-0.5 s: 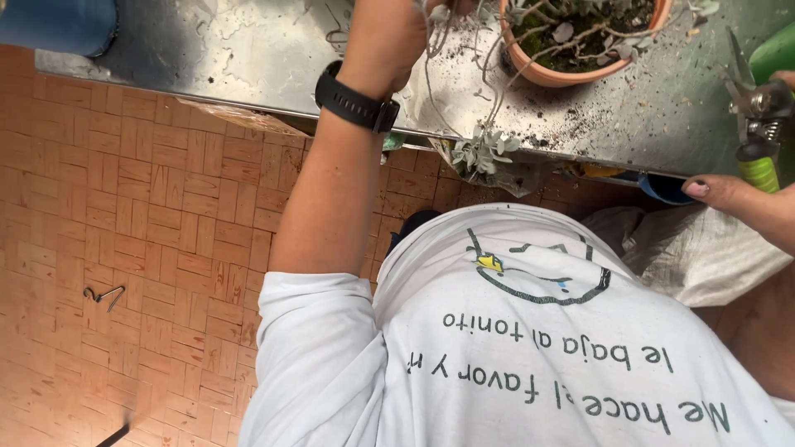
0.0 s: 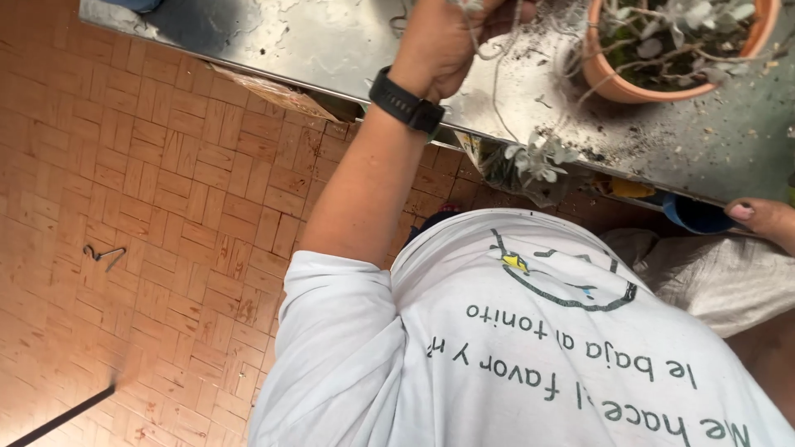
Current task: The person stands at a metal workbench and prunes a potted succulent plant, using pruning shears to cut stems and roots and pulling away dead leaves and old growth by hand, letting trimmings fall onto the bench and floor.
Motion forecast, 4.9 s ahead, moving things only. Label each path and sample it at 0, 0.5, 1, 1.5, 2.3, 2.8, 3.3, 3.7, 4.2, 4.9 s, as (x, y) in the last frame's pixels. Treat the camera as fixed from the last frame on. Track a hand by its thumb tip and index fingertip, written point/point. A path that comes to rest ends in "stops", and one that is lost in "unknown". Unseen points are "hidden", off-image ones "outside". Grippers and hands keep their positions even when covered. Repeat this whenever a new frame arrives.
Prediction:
pruning shears with green and black handles: (763, 122) (715, 101) (658, 76) (650, 68) (662, 56) (693, 90) (723, 123) (657, 97) (694, 87) (640, 100)
curved succulent cutting with small leaf tip: (487, 37) (503, 48) (537, 50) (549, 48) (554, 9) (553, 20) (572, 18) (561, 18) (539, 19) (541, 18)
left hand: outside outside outside/(590, 3) (586, 6)/(604, 19) (537, 7)/(555, 8) (550, 28)/(567, 41) (573, 35)/(592, 38) (581, 48)/(616, 44) (552, 38)/(568, 19) (543, 37)/(582, 37)

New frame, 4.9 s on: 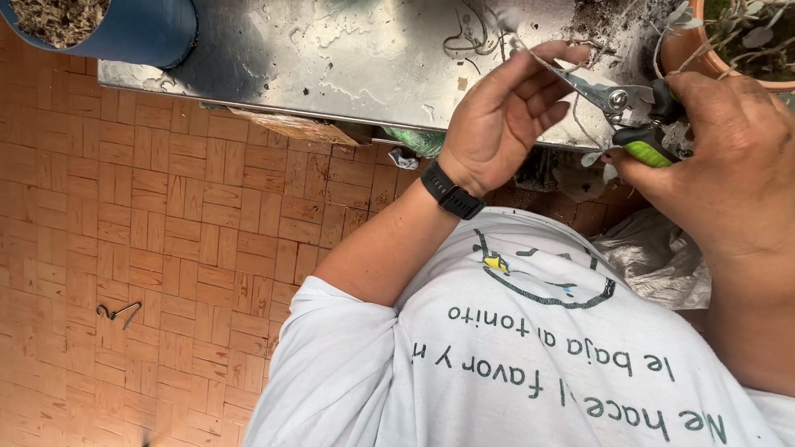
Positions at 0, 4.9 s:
trailing succulent stem with leaf cluster: (605, 164) (569, 132)
left hand: (517, 55)/(556, 50) (568, 97)/(571, 97)

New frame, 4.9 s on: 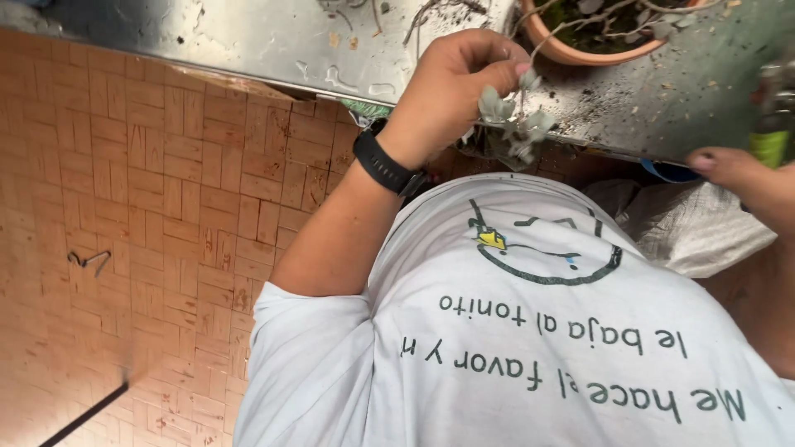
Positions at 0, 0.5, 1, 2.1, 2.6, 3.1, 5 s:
pruning shears with green and black handles: hidden (702, 69) (718, 64) (680, 29) (687, 35) (688, 25) hidden
trailing succulent stem with leaf cluster: (518, 112) (527, 150) hidden hidden hidden hidden (565, 105)
left hand: (524, 66)/(528, 66) (538, 86)/(522, 87) (599, 31)/(599, 21) (581, 12)/(589, 8) (576, 14)/(583, 9) (579, 16)/(593, 0) unknown

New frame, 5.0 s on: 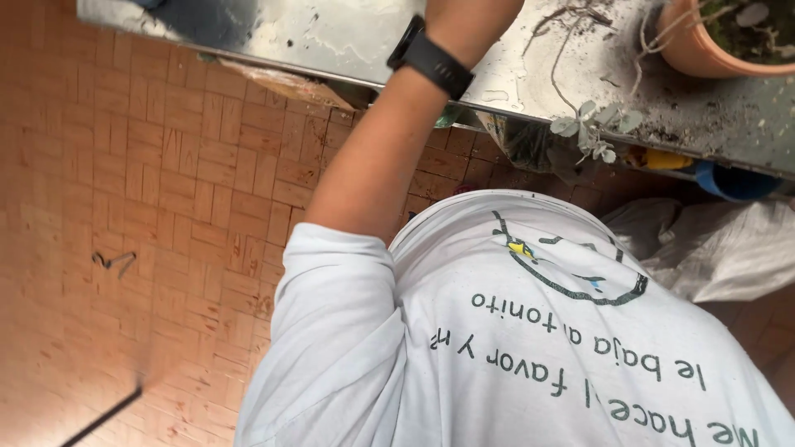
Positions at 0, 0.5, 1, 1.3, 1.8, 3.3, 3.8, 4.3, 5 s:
pruning shears with green and black handles: hidden hidden outside outside outside (768, 82) (769, 86) (765, 82) (764, 79)

